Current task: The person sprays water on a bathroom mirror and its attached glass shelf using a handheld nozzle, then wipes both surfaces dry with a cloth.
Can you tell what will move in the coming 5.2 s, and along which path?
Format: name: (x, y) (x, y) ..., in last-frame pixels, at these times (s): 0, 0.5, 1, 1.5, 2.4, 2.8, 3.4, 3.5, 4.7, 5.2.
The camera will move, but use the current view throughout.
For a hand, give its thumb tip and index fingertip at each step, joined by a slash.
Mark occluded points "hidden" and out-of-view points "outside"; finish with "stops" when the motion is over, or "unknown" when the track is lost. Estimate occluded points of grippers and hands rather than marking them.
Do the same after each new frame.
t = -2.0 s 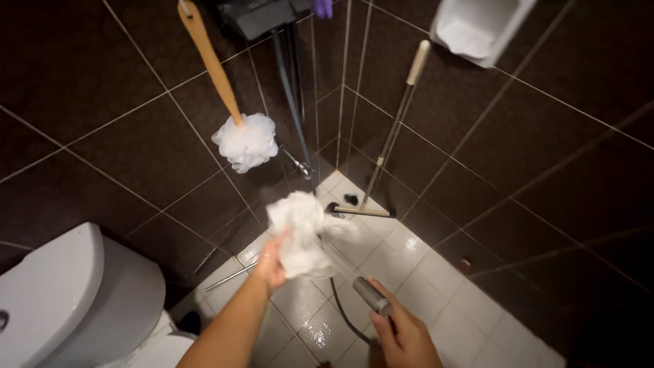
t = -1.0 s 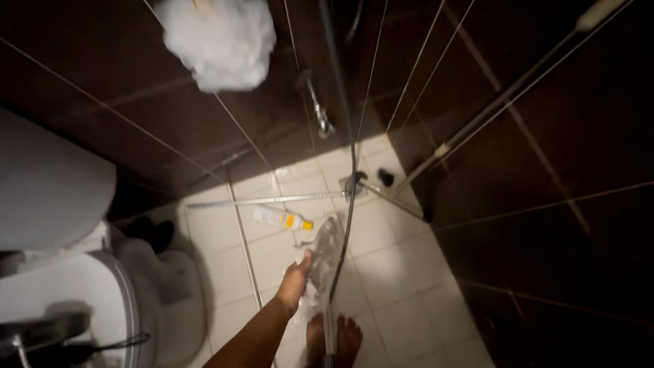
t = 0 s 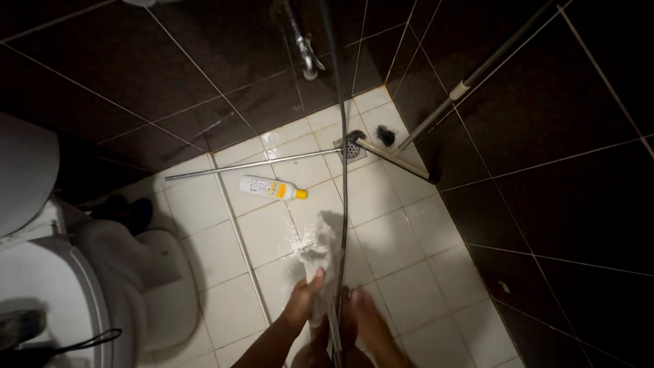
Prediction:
white cloth with pink stripes: (322, 264) (331, 280) (325, 298) (344, 292) (346, 275) (351, 281) (335, 291) (331, 295) (345, 297) (326, 287)
metal handheld spray nozzle with hose: (335, 332) (335, 332) (335, 332) (335, 332) (335, 332) (335, 332) (335, 332) (335, 332) (335, 332) (341, 345)
left hand: (319, 269)/(330, 277) (310, 272)/(334, 272) (301, 289)/(305, 297) (325, 277)/(346, 276) (336, 248)/(352, 251) (338, 264)/(344, 269) (311, 270)/(334, 270) (309, 270)/(334, 271) (339, 276)/(340, 278) (317, 273)/(321, 277)
right hand: (355, 297)/(356, 287) (356, 240)/(323, 251) (334, 264)/(342, 259) (344, 270)/(347, 269) (349, 254)/(351, 255) (359, 258)/(363, 251) (327, 258)/(328, 258) (321, 266)/(325, 264) (373, 317)/(362, 297) (337, 354)/(329, 335)

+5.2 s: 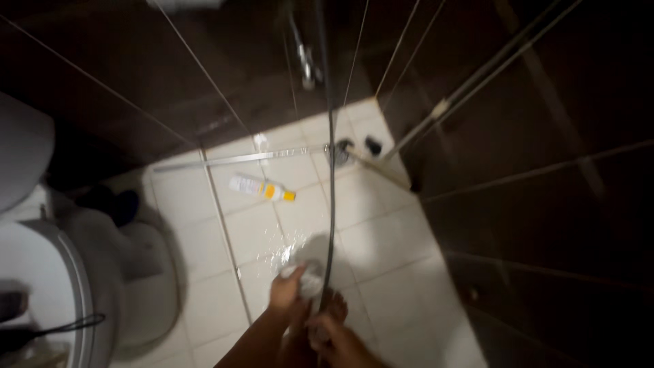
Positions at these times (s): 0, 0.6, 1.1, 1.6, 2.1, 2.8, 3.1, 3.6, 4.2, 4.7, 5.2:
white cloth with pink stripes: (310, 280) (212, 166) (78, 36) outside outside (178, 20) (186, 45) (230, 3) outside outside outside
metal handheld spray nozzle with hose: (320, 332) (208, 29) hidden hidden hidden hidden hidden hidden hidden hidden hidden
left hand: (301, 266)/(306, 271) (188, 137)/(203, 153) outside outside outside outside outside/(198, 14) outside outside outside outside
right hand: (316, 342)/(310, 324) (195, 55)/outside unknown

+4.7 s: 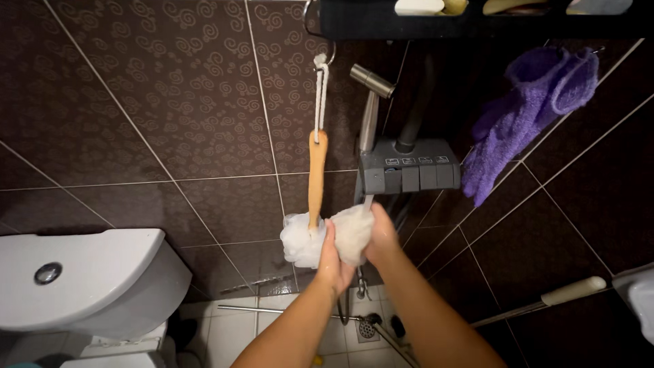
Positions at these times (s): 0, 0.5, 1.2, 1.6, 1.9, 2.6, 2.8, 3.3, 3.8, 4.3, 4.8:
white cloth with pink stripes: (352, 233) (369, 245) (372, 240) (359, 246) (348, 248) (344, 251) (360, 250) (369, 265) (418, 234) (362, 235) (386, 253)
left hand: (328, 222)/(352, 221) (377, 222)/(379, 213) (387, 207)/(379, 207) (385, 202)/(373, 203) (372, 212)/(363, 211) (323, 224)/(326, 220) (335, 220)/(336, 217) (391, 240)/(392, 221) (399, 245)/(385, 218) (353, 212)/(363, 213) (407, 235)/(414, 228)
right hand: (369, 200)/(352, 206) (391, 226)/(357, 220) (356, 241)/(359, 227) (364, 240)/(366, 209) (352, 241)/(349, 225) (342, 228)/(349, 220) (361, 232)/(373, 223) (371, 222)/(378, 218) (475, 234)/(467, 235) (375, 218)/(361, 217) (395, 240)/(369, 236)

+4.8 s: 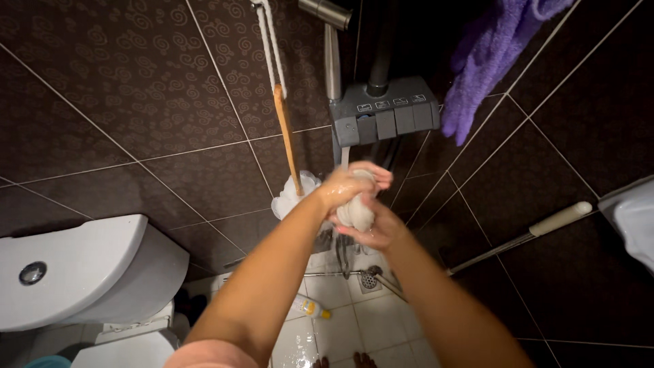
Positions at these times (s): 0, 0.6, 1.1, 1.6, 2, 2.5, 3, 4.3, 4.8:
white cloth with pink stripes: (356, 208) (355, 207) (342, 218) (344, 220) (341, 205) (331, 203) (349, 197) (332, 232) (302, 256)
left hand: (375, 187)/(384, 180) (387, 185)/(379, 184) (372, 197)/(368, 195) (362, 192)/(349, 182) (359, 177)/(347, 174) (320, 179)/(331, 175) (363, 180)/(344, 170) (344, 166)/(342, 193) (271, 226)/(284, 232)
right hand: (365, 193)/(340, 192) (353, 201)/(363, 191) (320, 176)/(314, 178) (348, 161)/(344, 168) (356, 179)/(337, 181) (312, 153)/(321, 159) (343, 152)/(334, 143) (315, 235)/(320, 229) (294, 271)/(302, 255)

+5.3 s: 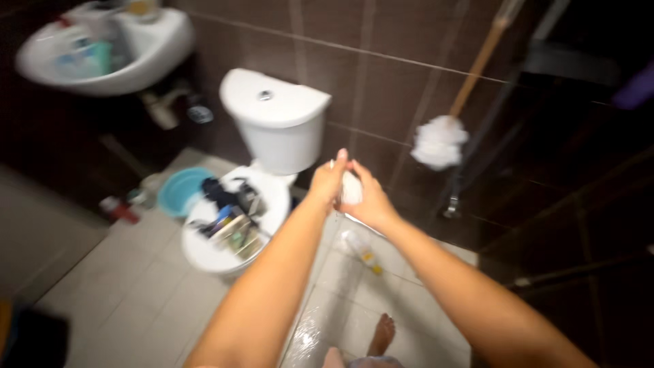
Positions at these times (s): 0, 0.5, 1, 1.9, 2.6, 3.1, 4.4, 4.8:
white cloth with pink stripes: (350, 188) (73, 293) outside outside outside outside outside outside
left hand: (341, 158)/(351, 172) (13, 244)/(42, 240) outside outside outside outside outside outside
right hand: (336, 209)/(352, 163) (108, 310)/(99, 281) outside outside outside outside outside outside

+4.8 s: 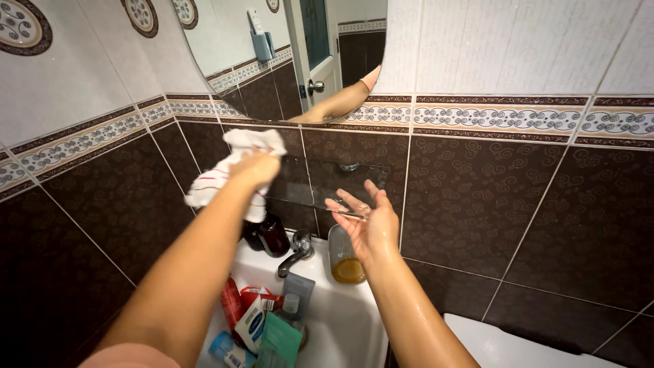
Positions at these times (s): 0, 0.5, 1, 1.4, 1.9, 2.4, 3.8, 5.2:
white cloth with pink stripes: (237, 172) (317, 177) (352, 183) (361, 208) (226, 172) (227, 163) (221, 201) (312, 200)
left hand: (276, 154)/(265, 144) (365, 178)/(364, 159) (372, 180)/(369, 190) (364, 186)/(370, 193) (177, 141)/(203, 135) (270, 154)/(265, 144) (177, 183)/(195, 175) (286, 175)/(306, 167)
right hand: (383, 191)/(367, 181) (386, 190)/(361, 173) (382, 188)/(353, 175) (390, 189)/(370, 174) (389, 178)/(357, 172) (386, 183)/(361, 170) (380, 178)/(364, 167) (374, 179)/(363, 175)

